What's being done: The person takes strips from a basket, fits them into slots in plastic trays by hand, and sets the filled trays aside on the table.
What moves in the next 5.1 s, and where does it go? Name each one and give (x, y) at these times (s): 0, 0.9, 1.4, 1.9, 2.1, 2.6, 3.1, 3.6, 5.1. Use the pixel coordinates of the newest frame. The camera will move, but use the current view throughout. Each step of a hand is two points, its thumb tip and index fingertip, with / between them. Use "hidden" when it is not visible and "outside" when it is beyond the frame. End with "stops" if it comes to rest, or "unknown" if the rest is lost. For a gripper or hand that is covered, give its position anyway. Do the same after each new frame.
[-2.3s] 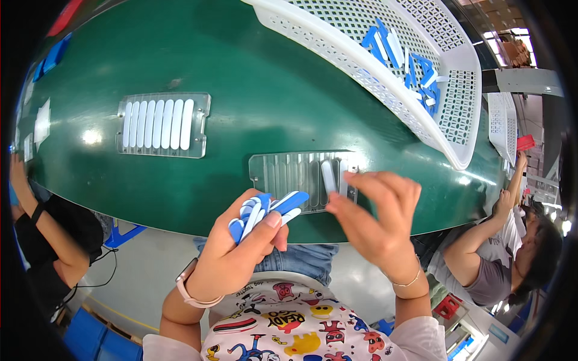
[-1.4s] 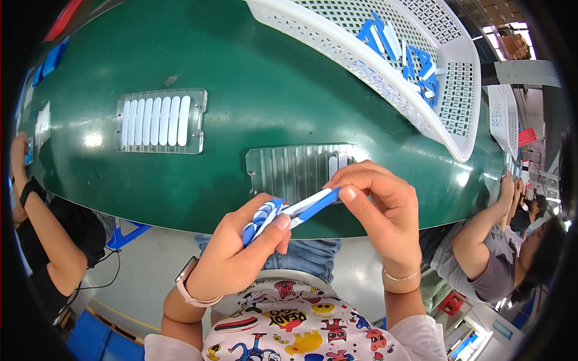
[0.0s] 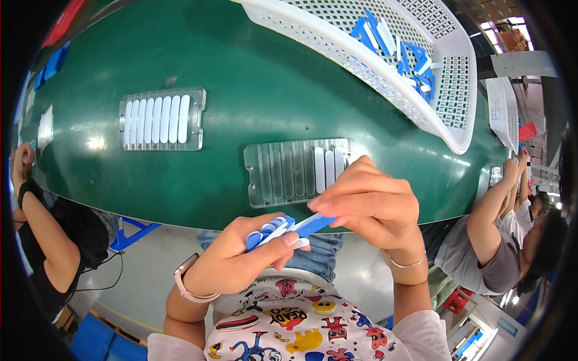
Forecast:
bunch of blue and white strips: (274, 233) (280, 266) (283, 267) (274, 271) (271, 274) (251, 285) (247, 277) (256, 280) (221, 205)
blue and white strip: (314, 225) (310, 183) (316, 160) (306, 171) stops
blue and white strip: hidden hidden hidden hidden (303, 269) (313, 271) (311, 207) (307, 150) (294, 174)
left hand: (297, 239)/(300, 245) (277, 233)/(286, 220) (279, 237)/(290, 221) (272, 235)/(283, 227) (272, 238)/(283, 232) (269, 258)/(277, 257) (261, 251)/(268, 249) (264, 251)/(275, 248) (231, 200)/(265, 181)
right hand: (332, 217)/(326, 200) (334, 168)/(333, 160) (328, 154)/(341, 149) (317, 227)/(320, 186) (330, 268)/(325, 262) (334, 272)/(338, 278) (343, 209)/(342, 205) (315, 156)/(305, 129) (298, 213)/(305, 194)

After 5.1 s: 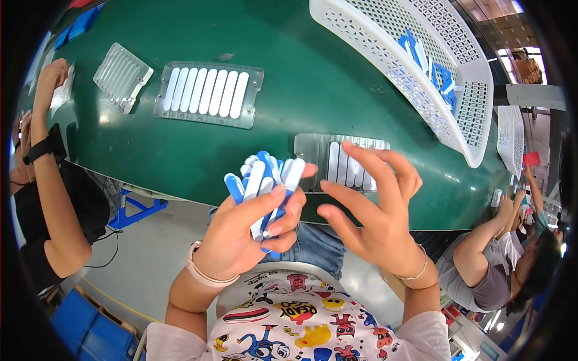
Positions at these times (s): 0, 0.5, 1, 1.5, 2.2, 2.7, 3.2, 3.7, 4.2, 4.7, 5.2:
bunch of blue and white strips: (262, 188) (271, 200) (258, 194) (266, 202) (251, 199) (236, 195) (224, 194) (196, 195) (204, 218) (234, 209) (294, 223)
clear slotted plastic tray: (342, 163) (342, 163) (342, 163) (342, 163) (342, 163) (342, 163) (340, 162) (285, 107) (272, 102) stops
clear slotted plastic tray: (123, 78) (123, 78) (123, 78) (123, 78) (123, 78) (123, 78) (123, 78) (123, 78) (100, 83) (385, 144) (382, 167)
clear slotted plastic tray: (208, 93) (208, 93) (208, 93) (208, 93) (208, 93) (208, 93) (208, 93) (186, 93) (174, 85) stops
blue and white strip: (367, 168) (367, 168) (367, 168) (367, 168) (367, 168) (352, 153) (336, 136) (317, 118) (298, 112) stops
blue and white strip: (359, 167) (359, 167) (359, 167) (359, 167) (359, 167) (362, 164) (365, 161) (308, 112) (288, 104) stops
blue and white strip: (351, 166) (351, 166) (351, 166) (351, 166) (351, 166) (354, 163) (357, 160) (296, 109) (277, 102) stops
blue and white strip: (342, 164) (342, 164) (342, 164) (342, 164) (342, 164) (346, 161) (349, 159) (286, 107) (266, 99) stops
blue and white strip: hidden hidden (338, 177) (320, 162) (320, 162) (320, 162) (320, 161) (263, 103) (243, 96) stops
blue and white strip: hidden hidden hidden hidden (302, 229) (335, 163) (312, 163) (255, 102) (232, 94) stops
left hand: (277, 182)/(307, 169) (287, 204)/(313, 191) (277, 197)/(299, 196) (282, 203)/(304, 204) (272, 197)/(295, 194) (255, 193)/(277, 188) (243, 192)/(265, 186) (213, 196)/(236, 184) (218, 216)/(235, 208) (254, 213)/(275, 206) (311, 229)/(312, 189)
right hand: (332, 204)/(343, 186) (308, 212)/(320, 171) (342, 177)/(352, 171) (325, 201)/(331, 166) (320, 239)/(328, 240) (341, 157)/(346, 150) (336, 176)/(335, 128) (304, 148)/(312, 78) (111, 109)/(108, 57) (388, 182)/(415, 129) (333, 234)/(334, 213)

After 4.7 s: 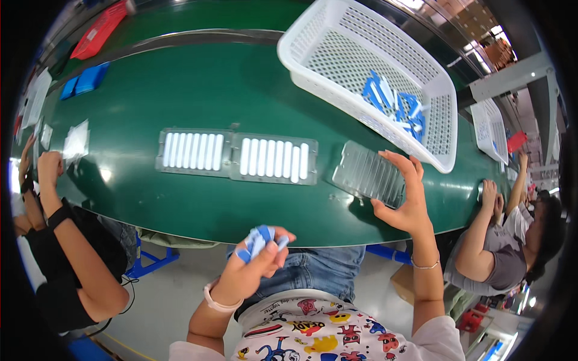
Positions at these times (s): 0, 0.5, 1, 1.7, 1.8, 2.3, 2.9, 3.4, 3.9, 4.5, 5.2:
bunch of blue and white strips: (258, 242) (306, 246) (322, 243) (331, 232) (329, 232) (324, 230) (324, 229) (342, 234) (346, 229) (353, 240) (346, 231)
clear slotted plastic tray: (368, 174) (370, 192) stops
blue and white strip: hidden hidden (355, 241) (370, 222) (379, 221) (400, 195) (396, 197) hidden hidden (402, 189) (402, 189)
blue and white strip: hidden hidden hidden hidden hidden (358, 222) (357, 222) (374, 228) (393, 194) stops
left hand: (274, 242)/(289, 236) (320, 247)/(316, 219) (340, 242)/(343, 243) (353, 233)/(351, 231) (350, 235)/(350, 234) (341, 231)/(341, 233) (342, 233)/(341, 228) (358, 237)/(355, 234) (360, 234)/(370, 229) (368, 250)/(379, 242) (360, 235)/(369, 233)
right hand: (376, 203)/(389, 157) (337, 248)/(335, 232) (362, 244)/(361, 236) (374, 228)/(374, 215) (380, 221)/(380, 210) (401, 194)/(401, 189) (396, 200)/(398, 179) (390, 218)/(390, 202) (390, 215)/(393, 210) (382, 222)/(388, 208) (396, 198)/(399, 193)

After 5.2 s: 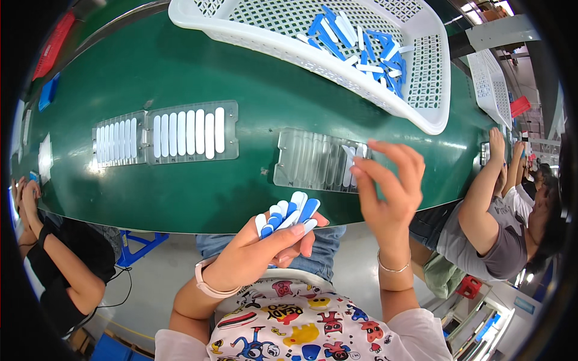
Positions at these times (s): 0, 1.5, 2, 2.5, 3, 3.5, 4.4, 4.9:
bunch of blue and white strips: (286, 217) (281, 210) (271, 202) (278, 206) (278, 210) (278, 209) (275, 206) (271, 204)
blue and white strip: hidden (305, 204) (324, 170) (330, 165) stops
blue and white strip: hidden hidden hidden hidden hidden hidden (310, 204) (316, 162)
left hand: (301, 224)/(321, 218) (289, 214)/(309, 220) (279, 207)/(300, 213) (285, 209)/(303, 216) (290, 214)/(304, 221) (288, 212)/(303, 221) (289, 209)/(300, 222) (281, 205)/(291, 209)
right hand: (362, 168)/(364, 162) (328, 206)/(327, 199) (326, 202)/(335, 193) (333, 202)/(343, 185) (355, 180)/(365, 171) (331, 197)/(331, 183) (324, 214)/(326, 204) (334, 150)/(340, 142)

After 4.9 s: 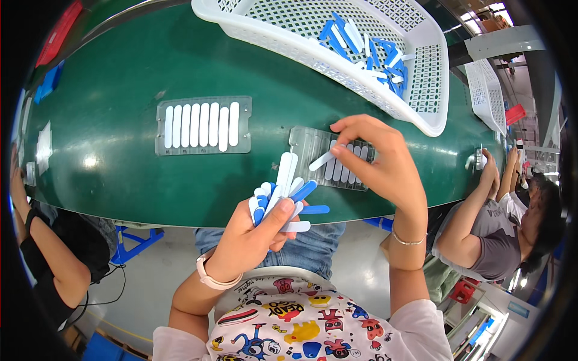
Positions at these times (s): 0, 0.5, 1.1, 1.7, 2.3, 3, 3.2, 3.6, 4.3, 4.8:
bunch of blue and white strips: (279, 199) (279, 196) (279, 197) (277, 200) (280, 199) (266, 195) stops
blue and white strip: (313, 209) (314, 210) (313, 229) (326, 144) (316, 155) stops
blue and white strip: hidden hidden hidden (302, 193) (312, 187) (309, 150) (313, 153) (318, 149) (330, 131) (314, 140)
left hand: (290, 198)/(298, 204) (290, 196)/(298, 202) (289, 198)/(304, 207) (290, 201)/(298, 210) (294, 200)/(304, 212) (281, 194)/(298, 202) (278, 196)/(294, 204) (279, 198)/(298, 207) stops
right hand: (340, 148)/(346, 140) (335, 145)/(339, 134) (319, 223)/(316, 217) (327, 154)/(333, 131) (326, 178)/(325, 171) (318, 174)/(326, 170) (315, 178)/(324, 161) (323, 151)/(332, 127) (333, 133)/(335, 116) (314, 137)/(332, 115)

